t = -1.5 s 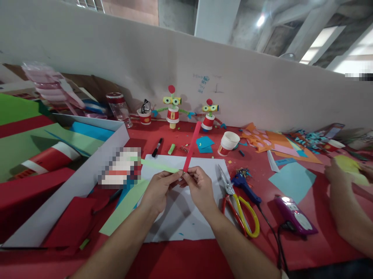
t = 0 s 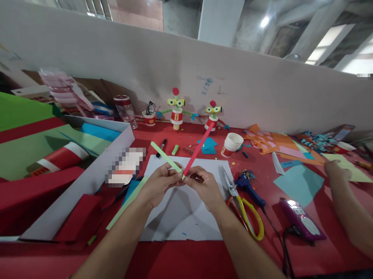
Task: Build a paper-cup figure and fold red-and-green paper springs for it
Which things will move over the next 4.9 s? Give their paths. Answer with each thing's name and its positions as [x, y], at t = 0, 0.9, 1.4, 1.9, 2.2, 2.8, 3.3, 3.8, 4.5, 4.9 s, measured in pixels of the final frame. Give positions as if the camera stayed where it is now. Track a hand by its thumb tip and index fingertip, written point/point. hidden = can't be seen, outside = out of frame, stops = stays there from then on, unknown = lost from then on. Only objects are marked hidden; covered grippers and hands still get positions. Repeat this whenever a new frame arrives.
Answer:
right hand: [184, 178]/[185, 175] [185, 176]/[186, 175] [183, 177]/[185, 176] [187, 176]/[183, 174] [191, 176]/[184, 174] [186, 174]/[185, 167] [188, 175]/[188, 171] [187, 179]/[190, 179] [188, 174]/[192, 171] [184, 175]/[183, 178]

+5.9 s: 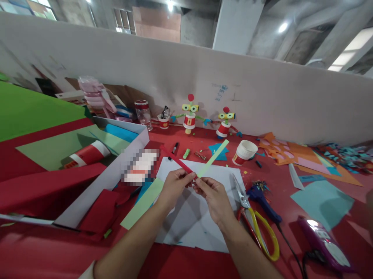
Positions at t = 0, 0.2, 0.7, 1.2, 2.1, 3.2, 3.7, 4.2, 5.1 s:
left hand: [197, 172]/[194, 180] [200, 177]/[199, 177] [200, 177]/[199, 177] [202, 177]/[199, 174] [201, 178]/[200, 176] [197, 175]/[194, 171] [199, 179]/[197, 172] stops
right hand: [195, 178]/[195, 182] [201, 176]/[199, 179] [199, 179]/[202, 180] [202, 177]/[203, 175] [202, 177]/[204, 178] [197, 180]/[200, 176] [198, 182]/[198, 181] [197, 182]/[198, 179] [198, 181]/[198, 175]

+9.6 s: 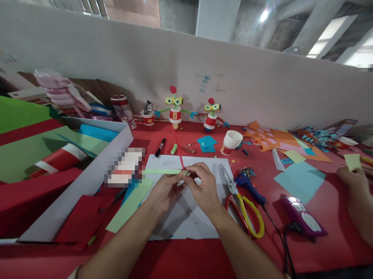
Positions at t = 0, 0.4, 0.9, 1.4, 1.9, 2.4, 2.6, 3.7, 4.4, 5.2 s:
right hand: [185, 175]/[183, 171] [187, 172]/[185, 172] [186, 170]/[186, 171] [185, 172]/[184, 171] [188, 173]/[190, 173] [188, 172]/[190, 171] [188, 173]/[190, 171] [189, 174]/[189, 173] [188, 174]/[194, 166] [189, 172]/[186, 175]

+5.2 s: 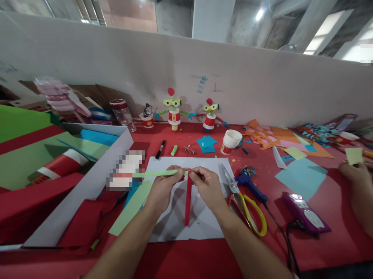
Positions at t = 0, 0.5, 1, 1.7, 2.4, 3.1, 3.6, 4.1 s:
red-and-green folded paper strips: [188, 174] [190, 172] [188, 175] [191, 171] [189, 171] [185, 172] [181, 171] [184, 173]
left hand: [185, 170]/[186, 171] [189, 174]/[190, 175] [189, 177]/[191, 176] [183, 171]/[183, 168] [189, 174]/[191, 174] [187, 172]/[188, 174] [184, 170]/[185, 168] [187, 172]/[187, 174]

